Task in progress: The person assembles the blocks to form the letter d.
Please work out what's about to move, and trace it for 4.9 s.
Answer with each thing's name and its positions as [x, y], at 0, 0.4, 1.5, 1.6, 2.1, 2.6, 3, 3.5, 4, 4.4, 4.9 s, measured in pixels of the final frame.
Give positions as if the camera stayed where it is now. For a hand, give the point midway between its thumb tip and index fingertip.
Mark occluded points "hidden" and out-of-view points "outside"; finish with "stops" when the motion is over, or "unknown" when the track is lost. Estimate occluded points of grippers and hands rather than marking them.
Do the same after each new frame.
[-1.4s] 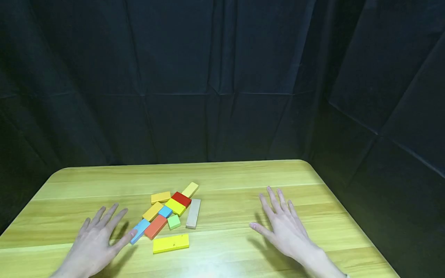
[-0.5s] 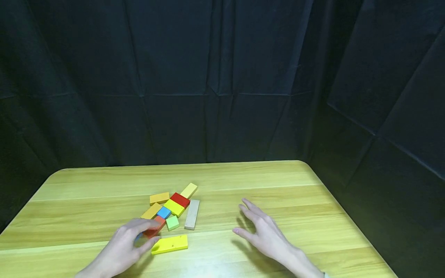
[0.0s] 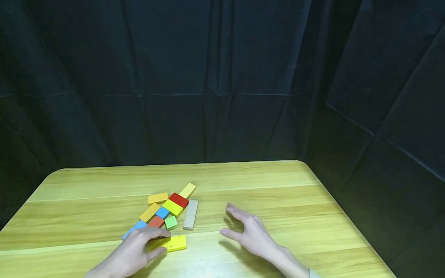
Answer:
long yellow block: [170, 244] [171, 245] [176, 256] [176, 256] [177, 257] [181, 257] [186, 259] [197, 259] [207, 261] [216, 261] [225, 261]
long plain wood block: [191, 215] [191, 215] [191, 215] [190, 214] [191, 216] [194, 219] [199, 219] [206, 219] [215, 219] [219, 221] [228, 221]
left hand: [180, 238] [181, 242] [189, 251] [189, 250] [189, 250] [192, 250] [196, 253] [206, 255] [217, 257] [225, 257] [234, 255]
right hand: [231, 214] [222, 214] [202, 210] [202, 211] [204, 213] [207, 216] [211, 216] [218, 215] [226, 216] [230, 217] [237, 217]

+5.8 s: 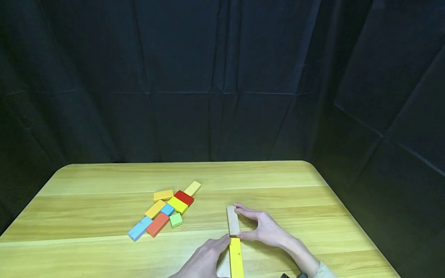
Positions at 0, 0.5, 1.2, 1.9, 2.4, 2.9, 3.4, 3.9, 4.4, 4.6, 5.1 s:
left hand: [244, 252] [244, 252] [244, 253] [244, 251] [241, 249] [223, 245] [198, 235] [173, 225] [161, 223] [159, 224] [154, 223]
right hand: [243, 218] [241, 218] [241, 221] [242, 228] stops

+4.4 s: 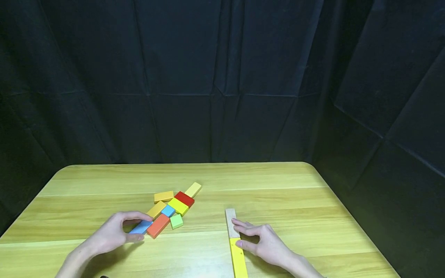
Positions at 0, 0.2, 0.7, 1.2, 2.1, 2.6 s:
left hand: [162, 225] [159, 225] [155, 224] [152, 219] [152, 223] [151, 224]

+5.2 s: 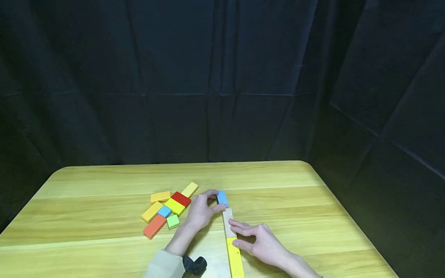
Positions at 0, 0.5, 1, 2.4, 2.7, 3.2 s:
left hand: [231, 197] [234, 196] [233, 195] [226, 203] [219, 210] [204, 218]

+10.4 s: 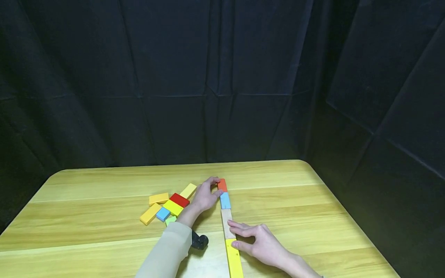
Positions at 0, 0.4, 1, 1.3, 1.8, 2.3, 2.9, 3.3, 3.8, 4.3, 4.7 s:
left hand: [230, 183] [231, 183] [230, 182] [226, 187] [215, 205] [196, 215] [168, 211] [160, 210] stops

